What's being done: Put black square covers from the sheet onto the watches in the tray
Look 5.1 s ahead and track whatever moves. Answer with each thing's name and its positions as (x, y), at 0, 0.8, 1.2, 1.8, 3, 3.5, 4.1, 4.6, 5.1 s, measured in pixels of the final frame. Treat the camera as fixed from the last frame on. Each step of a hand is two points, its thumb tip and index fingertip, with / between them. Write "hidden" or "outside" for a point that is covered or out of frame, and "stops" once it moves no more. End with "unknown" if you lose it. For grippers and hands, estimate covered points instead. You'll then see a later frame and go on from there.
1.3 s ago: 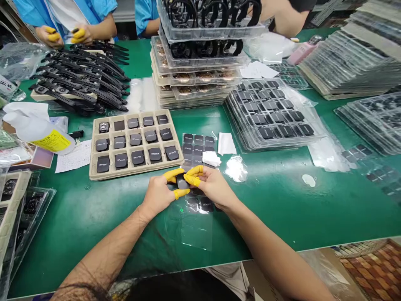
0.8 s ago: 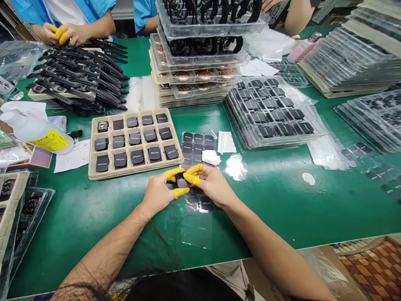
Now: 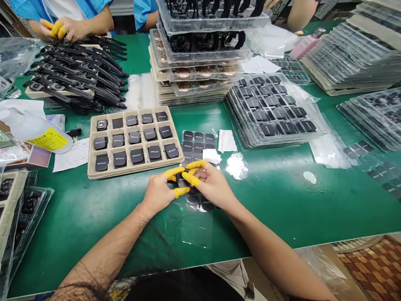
black square watch body: (182, 180) (187, 173) (117, 126) hidden (115, 123) stops
black square watch body: (101, 125) (101, 125) (101, 125) (98, 127) (178, 178) (174, 171) (177, 172) (185, 180) (182, 176)
empty clear backing sheet: (197, 227) (197, 227) (197, 227) (197, 227) (196, 212) (271, 203) (282, 203) stops
left hand: (187, 189)/(184, 170) (175, 174)/(183, 172) (179, 187)/(185, 187) unknown
right hand: (183, 177)/(187, 169) (182, 171)/(182, 165) (111, 121)/(114, 119) (95, 124)/(100, 118) (197, 174)/(198, 173) (273, 174)/(269, 166) (214, 189)/(209, 173) (213, 182)/(216, 168) (238, 147)/(235, 141)

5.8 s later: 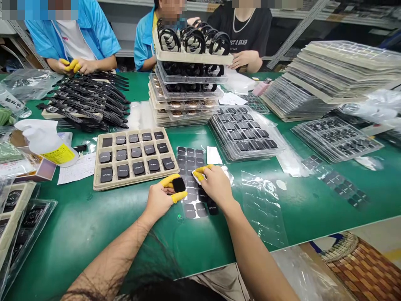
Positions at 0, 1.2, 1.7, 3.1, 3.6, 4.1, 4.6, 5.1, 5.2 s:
black square watch body: (179, 185) hidden (173, 190) (176, 182) (175, 183) (175, 183) (175, 183) (175, 184) (172, 182)
small white wiping cloth: (198, 176) (170, 183) (175, 186) (221, 159) stops
sheet of black square covers: (193, 182) (193, 182) (193, 182) (193, 182) (197, 184) (197, 186) (197, 178) (223, 147) (218, 172)
right hand: (200, 176)/(196, 174) (179, 184)/(176, 184) (180, 184)/(178, 184) (215, 160)/(218, 157) (193, 174)/(207, 163) (207, 166)/(219, 154) (201, 163)/(206, 156) (230, 156)/(232, 154) (228, 162)/(230, 159)

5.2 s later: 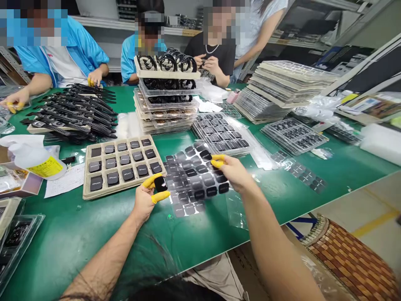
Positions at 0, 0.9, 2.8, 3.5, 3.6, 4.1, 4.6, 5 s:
black square watch body: (160, 184) (169, 189) (168, 190) (167, 187) (167, 187) (164, 186) stops
small white wiping cloth: (204, 160) (204, 160) (170, 183) (173, 176) (178, 177) (193, 160) stops
sheet of black square covers: (200, 171) (170, 203) stops
left hand: (171, 195)/(162, 176) (176, 200)/(171, 182) (174, 197)/(171, 183) (174, 195)/(168, 181) (174, 195)/(167, 180) (170, 191)/(164, 178) stops
right hand: (208, 162)/(210, 159) (205, 166)/(207, 165) (173, 185)/(169, 187) (175, 175)/(173, 177) (175, 176)/(173, 178) (179, 173)/(178, 166) stops

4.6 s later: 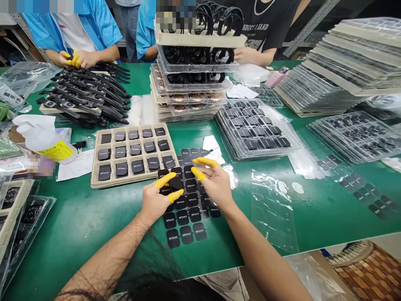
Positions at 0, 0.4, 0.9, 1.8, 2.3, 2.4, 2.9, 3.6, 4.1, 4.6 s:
black square watch body: (175, 184) (175, 183) (173, 180) (169, 176) (176, 184) (175, 185) (179, 188) stops
black square cover: hidden hidden (178, 170) (179, 172) (185, 182) (180, 182) (179, 187) stops
left hand: (180, 191)/(175, 175) (180, 190)/(175, 175) (183, 190)/(174, 172) (178, 185)/(169, 168) (181, 193)/(178, 175) (181, 194)/(179, 175) (180, 196)/(181, 177) (180, 196)/(180, 177) (180, 196)/(180, 177) (186, 201)/(183, 179)
right hand: (194, 171)/(198, 162) (191, 171)/(196, 161) (192, 170)/(192, 169) (195, 171)/(190, 171) (190, 177)/(191, 176) (184, 182)/(186, 178) (180, 185)/(184, 182) (181, 185)/(184, 181) (180, 185)/(184, 182) (179, 187)/(182, 174)

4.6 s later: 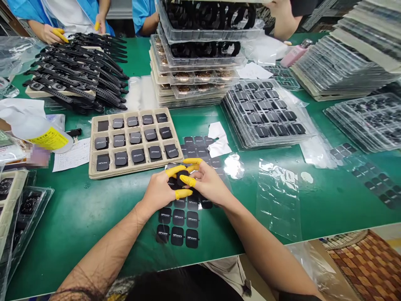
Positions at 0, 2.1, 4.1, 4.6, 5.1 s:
black square watch body: (183, 178) (90, 129) hidden hidden hidden
black square cover: (183, 178) (90, 129) hidden hidden hidden
beige tray of covered watches: (135, 141) hidden (147, 148) (230, 121) (281, 104)
left hand: (189, 191)/(186, 169) (183, 183)/(188, 175) (178, 184)/(181, 179) (181, 182)/(186, 177) (181, 182)/(187, 177)

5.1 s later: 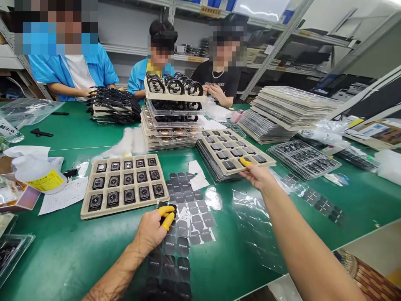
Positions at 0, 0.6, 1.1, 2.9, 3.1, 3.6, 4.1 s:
beige tray of covered watches: (235, 150) (229, 150) (232, 146) (80, 145) (73, 126) (68, 121) (49, 115)
stack of clear watch trays: (229, 161) (229, 161) (231, 151) outside (6, 163) (49, 141) (45, 132)
left hand: (170, 216)/(175, 211) (170, 215)/(174, 210) (171, 215)/(176, 211) (169, 220)/(175, 212) (169, 221)/(176, 212) (170, 227)/(171, 228) (168, 222)/(169, 227)
right hand: (240, 162)/(243, 163) (242, 159)/(237, 166) (243, 156)/(236, 155) (116, 153)/(110, 143) (103, 133)/(97, 129) (98, 120)/(92, 120) (83, 125)/(78, 131)

